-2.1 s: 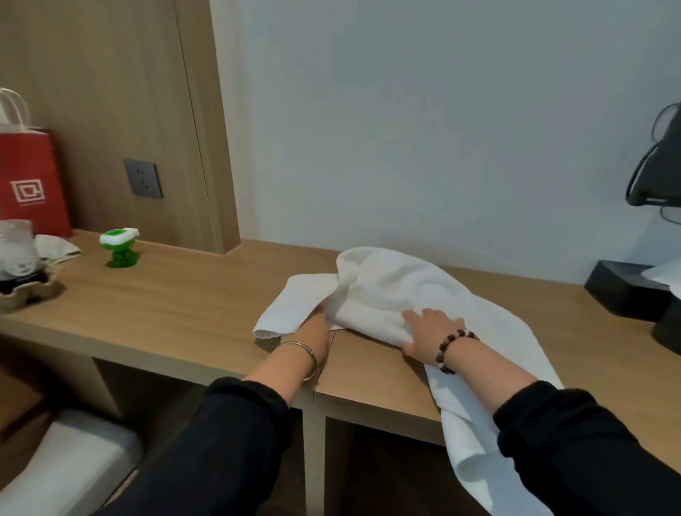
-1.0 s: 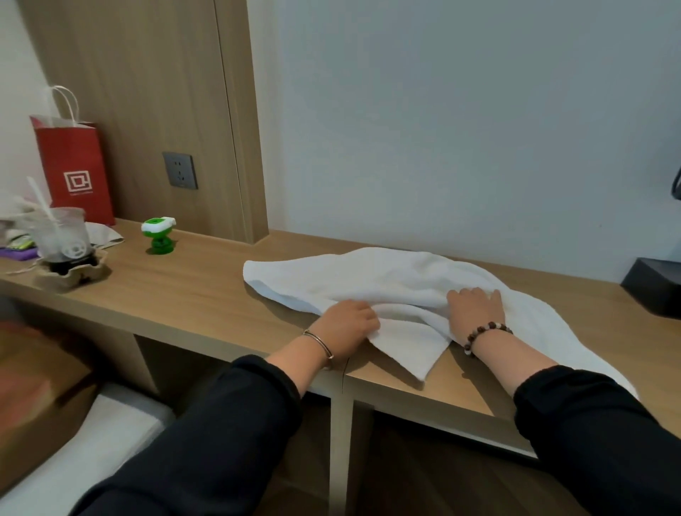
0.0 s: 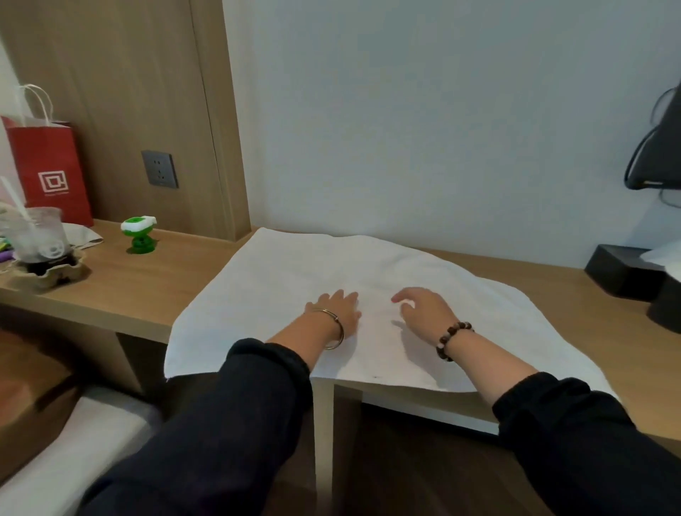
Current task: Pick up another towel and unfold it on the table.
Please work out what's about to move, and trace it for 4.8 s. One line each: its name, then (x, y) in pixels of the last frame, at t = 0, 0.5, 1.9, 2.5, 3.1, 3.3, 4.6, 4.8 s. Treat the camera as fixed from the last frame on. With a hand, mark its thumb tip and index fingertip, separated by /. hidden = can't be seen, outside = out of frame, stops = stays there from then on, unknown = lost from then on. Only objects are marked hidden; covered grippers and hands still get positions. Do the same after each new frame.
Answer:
white towel: (378, 303) (398, 308) (401, 309) (405, 306) (413, 309) (421, 313) (425, 312) (427, 313)
left hand: (356, 313)/(352, 302) (380, 313)/(377, 280) (389, 324)/(395, 301) (387, 333)/(396, 312) (403, 294)/(401, 284) (408, 297)/(406, 279) (407, 297)/(416, 282) (407, 297)/(416, 282)
right hand: (403, 301)/(390, 298) (424, 316)/(441, 322) (442, 315)/(446, 299) (443, 317)/(449, 302) (471, 300)/(476, 309) (492, 273)/(492, 284) (509, 274)/(521, 269) (500, 274)/(510, 268)

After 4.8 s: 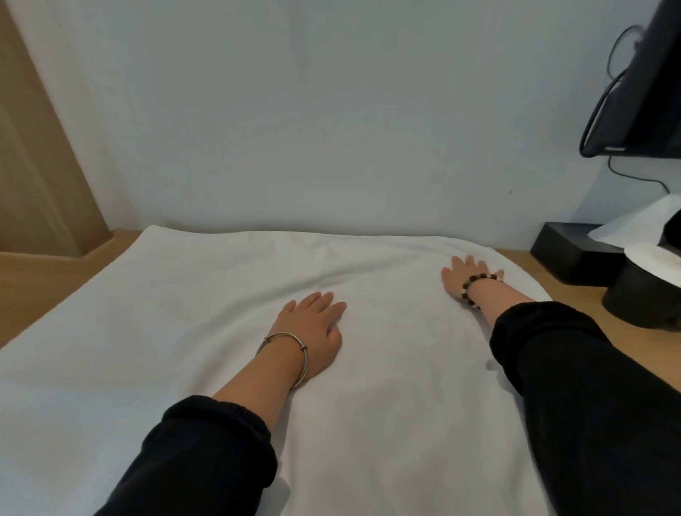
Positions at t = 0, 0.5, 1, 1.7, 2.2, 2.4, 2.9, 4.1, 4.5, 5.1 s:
white towel: (362, 330) (344, 332) (308, 333) (316, 347) (292, 347) (287, 339) (295, 331) (283, 347) (284, 349) (342, 366)
left hand: (331, 321)/(343, 295) (325, 319)/(328, 292) (202, 312)/(189, 291) (241, 359)/(238, 325) (218, 338)/(218, 326) (233, 320)/(242, 288) (277, 284)/(279, 264) (2, 390)/outside outside (284, 324)/(283, 328)
right hand: (444, 268)/(454, 258) (351, 296)/(361, 277) (358, 302)/(364, 280) (421, 326)/(432, 303) (299, 339)/(316, 310) (294, 301)/(310, 275) (308, 289)/(315, 270) (166, 369)/(177, 333) (170, 367)/(179, 332) (344, 262)/(348, 250)

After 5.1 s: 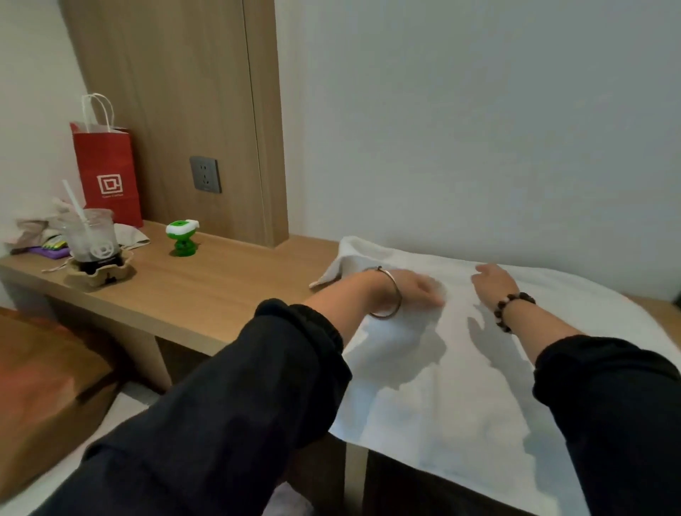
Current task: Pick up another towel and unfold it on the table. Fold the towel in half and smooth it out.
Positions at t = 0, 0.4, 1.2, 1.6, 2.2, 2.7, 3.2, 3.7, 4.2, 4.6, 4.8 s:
white towel: (468, 351) (482, 360) (442, 389) (430, 390) (431, 383) (432, 382) (429, 382) (425, 385) (436, 390) (435, 389) (429, 386)
left hand: (439, 301)/(433, 306) (437, 388)/(419, 348) (348, 315)/(359, 303) (386, 333)/(398, 310) (401, 324)/(393, 304) (382, 312)/(390, 298) (417, 302)/(404, 294) (436, 315)/(439, 291) stops
right hand: (474, 275)/(476, 267) (428, 293)/(427, 286) (457, 335)/(465, 343) (424, 305)/(407, 297) (486, 303)/(491, 272) (553, 314)/(586, 297) (506, 314)/(501, 301) (493, 284)/(496, 285) (566, 308)/(561, 308) (531, 278)/(524, 286) (512, 274)/(503, 283)

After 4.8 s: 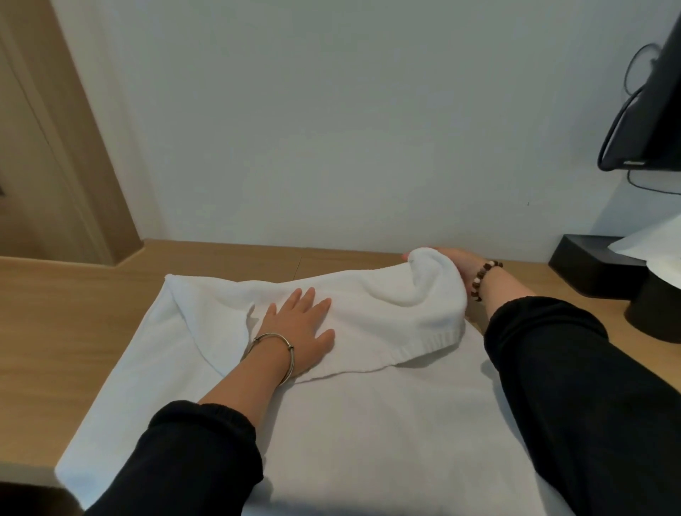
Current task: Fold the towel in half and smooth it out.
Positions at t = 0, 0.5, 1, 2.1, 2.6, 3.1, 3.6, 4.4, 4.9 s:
white towel: (330, 415) (336, 414) (337, 413) (324, 407) (321, 408) (302, 424) (311, 394) (315, 352) (314, 357)
left hand: (328, 327)/(327, 293) (328, 326)/(327, 294) (327, 325)/(326, 294) (236, 334)/(235, 327) (135, 325)/(139, 295) (120, 343)/(121, 319) (255, 320)/(241, 295) (275, 276)/(264, 259) (262, 320)/(262, 298)
right hand: (407, 263)/(400, 272) (428, 279)/(407, 272) (465, 239)/(466, 255) (301, 312)/(309, 294) (286, 322)/(303, 287) (294, 303)/(311, 327) (319, 294)/(322, 280) (340, 264)/(336, 254) (326, 316)/(334, 295)

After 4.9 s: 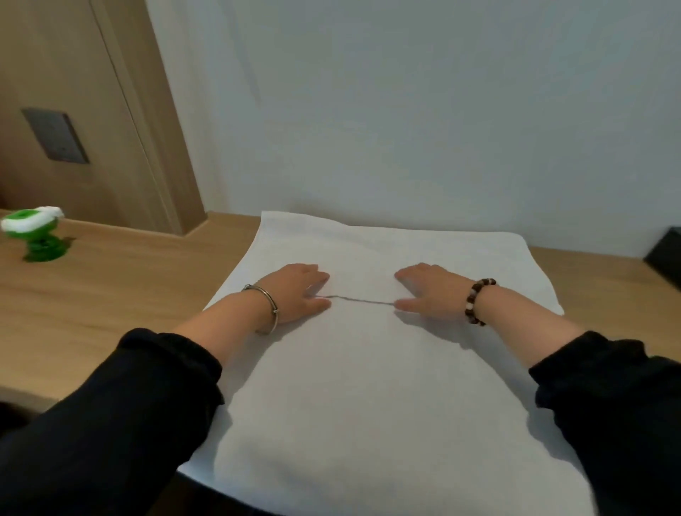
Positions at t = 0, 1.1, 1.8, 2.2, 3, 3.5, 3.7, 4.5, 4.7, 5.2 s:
white towel: (378, 340) (385, 340) (394, 377) (391, 342) (393, 297) (398, 305) (399, 324) (409, 312) (419, 295) (426, 281)
left hand: (327, 299)/(325, 277) (241, 200)/(266, 189) (307, 390)/(304, 339) (331, 319)/(324, 293) (335, 282)/(334, 264) (264, 240)/(305, 215) (245, 257)/(292, 229) (333, 378)/(334, 332) (355, 355)/(352, 315) (309, 327)/(341, 304)
right hand: (393, 299)/(399, 279) (506, 205)/(472, 191) (463, 384)/(442, 333) (449, 317)/(447, 286) (442, 275)/(438, 259) (517, 230)/(491, 235) (539, 246)/(511, 239) (463, 374)/(432, 331) (475, 349)/(446, 311) (478, 330)/(447, 296)

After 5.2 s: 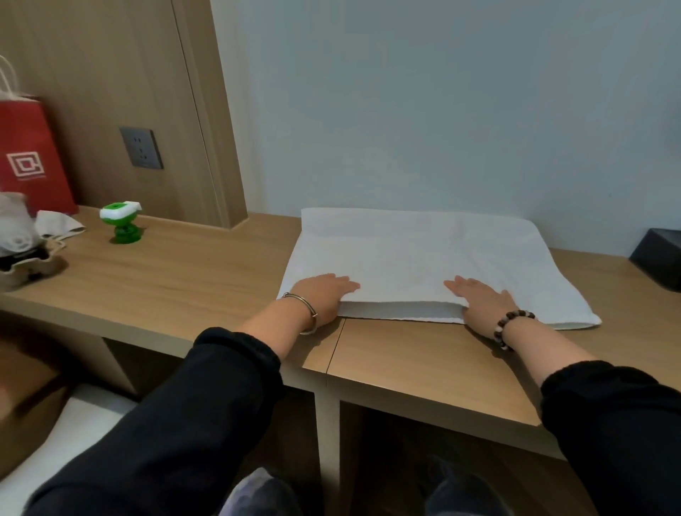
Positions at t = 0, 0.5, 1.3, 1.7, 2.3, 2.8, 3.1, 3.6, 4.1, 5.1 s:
white towel: (428, 263) (428, 265) (421, 266) (415, 269) (412, 269) (413, 270) (412, 269) (414, 269) (414, 272) (412, 267)
left hand: (332, 295)/(359, 280) (275, 293)/(302, 277) (281, 320)/(289, 293) (278, 317)/(280, 316) (278, 319)/(277, 320) (277, 319)/(278, 318) (274, 317)/(275, 318) (277, 320)/(280, 316) (269, 317)/(270, 320) (255, 302)/(259, 308)
right hand: (471, 305)/(446, 278) (461, 307)/(437, 284) (346, 234)/(348, 250) (304, 287)/(298, 276) (308, 307)/(286, 288) (302, 311)/(281, 297) (304, 314)/(286, 307) (315, 313)/(294, 307) (320, 317)/(319, 324) (373, 282)/(372, 289)

